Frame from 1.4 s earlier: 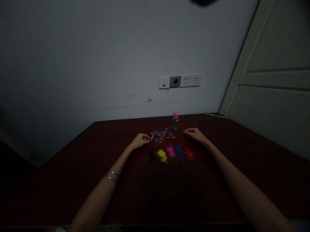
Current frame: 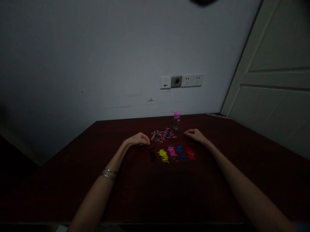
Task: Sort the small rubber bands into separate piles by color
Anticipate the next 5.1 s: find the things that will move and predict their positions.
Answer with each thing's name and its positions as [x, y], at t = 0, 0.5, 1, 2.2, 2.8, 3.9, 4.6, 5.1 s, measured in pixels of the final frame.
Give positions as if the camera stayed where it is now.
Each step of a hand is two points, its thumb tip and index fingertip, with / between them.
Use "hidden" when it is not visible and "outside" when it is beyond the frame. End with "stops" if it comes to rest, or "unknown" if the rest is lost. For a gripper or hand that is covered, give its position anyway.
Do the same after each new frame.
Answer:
pink rubber band: hidden [174, 137] [174, 137] [174, 138] [173, 137] [175, 129] [173, 140] [173, 143]
left hand: [148, 144]/[149, 145] [151, 142]/[151, 144] [147, 134]/[146, 136] [147, 134]/[146, 136] stops
right hand: [185, 134]/[184, 135] [178, 137]/[178, 137] [178, 138]/[177, 138] [176, 138]/[176, 139] [174, 137]/[176, 137] [177, 131]/[176, 132] [176, 140]/[174, 141] [175, 142]/[173, 143]

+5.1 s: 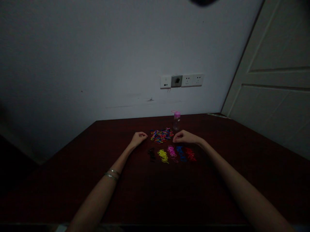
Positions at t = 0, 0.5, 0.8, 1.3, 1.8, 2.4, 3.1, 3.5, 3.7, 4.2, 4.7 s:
yellow rubber band: hidden hidden hidden [152, 137] [150, 131] [154, 132] [159, 136] [157, 135] [159, 138] [162, 151] hidden
left hand: [148, 136]/[147, 137] [151, 140]/[152, 140] [151, 140]/[151, 139] [150, 138]/[150, 139] [150, 132]/[149, 133] [154, 132]/[153, 135] [160, 136]/[158, 139] [158, 136]/[156, 138] [159, 140]/[157, 142] [161, 152]/[161, 153] [153, 135]/[152, 137]
right hand: [175, 142]/[174, 143] [180, 135]/[180, 137] [180, 136]/[180, 138] [180, 136]/[181, 138] [180, 135]/[181, 138] [166, 134]/[164, 134] [162, 139]/[160, 139] [168, 135]/[165, 133] [173, 134]/[170, 130] [176, 134]/[174, 132] [174, 139]/[172, 137]

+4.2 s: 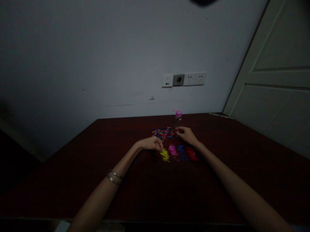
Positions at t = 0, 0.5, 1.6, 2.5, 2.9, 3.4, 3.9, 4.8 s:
blue rubber band: hidden [172, 136] [178, 143] hidden hidden hidden hidden hidden
left hand: [162, 151]/[162, 152] [155, 134]/[154, 136] unknown
right hand: [177, 133]/[175, 131] [175, 138]/[173, 136] [180, 140]/[180, 141] [186, 138]/[185, 139] [187, 138]/[186, 139] [189, 138]/[188, 139] stops

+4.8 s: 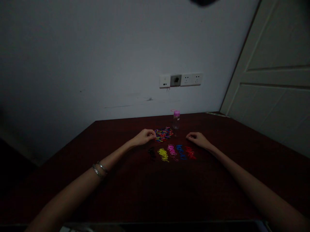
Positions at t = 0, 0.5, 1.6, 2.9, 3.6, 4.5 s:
yellow rubber band: [156, 137] [161, 149] hidden hidden hidden hidden
black rubber band: hidden hidden [174, 134] [172, 125] [153, 147] hidden
left hand: [156, 137]/[156, 139] [161, 148]/[161, 149] [138, 124]/[140, 128] [138, 126]/[141, 129] [138, 127]/[141, 129] [141, 128]/[142, 129]
right hand: [188, 138]/[186, 139] [188, 138]/[186, 139] [175, 134]/[174, 133] [174, 125]/[174, 126] [155, 146]/[156, 146] [178, 133]/[179, 135]

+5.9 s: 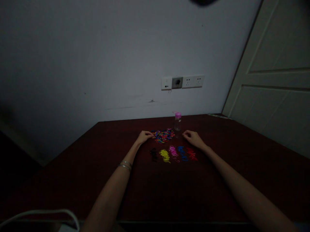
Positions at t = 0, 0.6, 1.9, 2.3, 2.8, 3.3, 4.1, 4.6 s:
red rubber band: [154, 135] [152, 133] [175, 136] [190, 146] hidden hidden hidden hidden
left hand: [154, 136]/[154, 136] [152, 132]/[152, 133] [173, 134]/[174, 135] [189, 144]/[190, 146] [186, 139]/[188, 140] [150, 127]/[152, 125] [147, 130]/[149, 129] [147, 130]/[149, 129]
right hand: [184, 135]/[183, 136] [184, 135]/[183, 136] [184, 135]/[183, 136] [185, 134]/[184, 136] [186, 134]/[185, 135] [182, 136]/[181, 137] [174, 139]/[172, 137] [174, 138]/[174, 138]

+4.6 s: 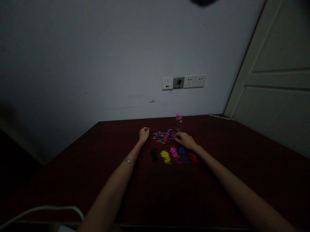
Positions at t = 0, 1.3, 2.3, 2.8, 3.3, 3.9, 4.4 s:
yellow rubber band: [174, 139] [162, 148] hidden hidden hidden hidden hidden
red rubber band: hidden hidden hidden hidden [155, 134] [153, 132] [151, 128]
left hand: [148, 130]/[150, 129] [148, 130]/[150, 129] [153, 134]/[154, 134] [154, 134]/[154, 135] [153, 135]/[154, 135] [151, 131]/[152, 132] [151, 130]/[151, 128]
right hand: [175, 139]/[174, 139] [164, 147]/[163, 148] [187, 133]/[187, 133] [191, 133]/[191, 134] stops

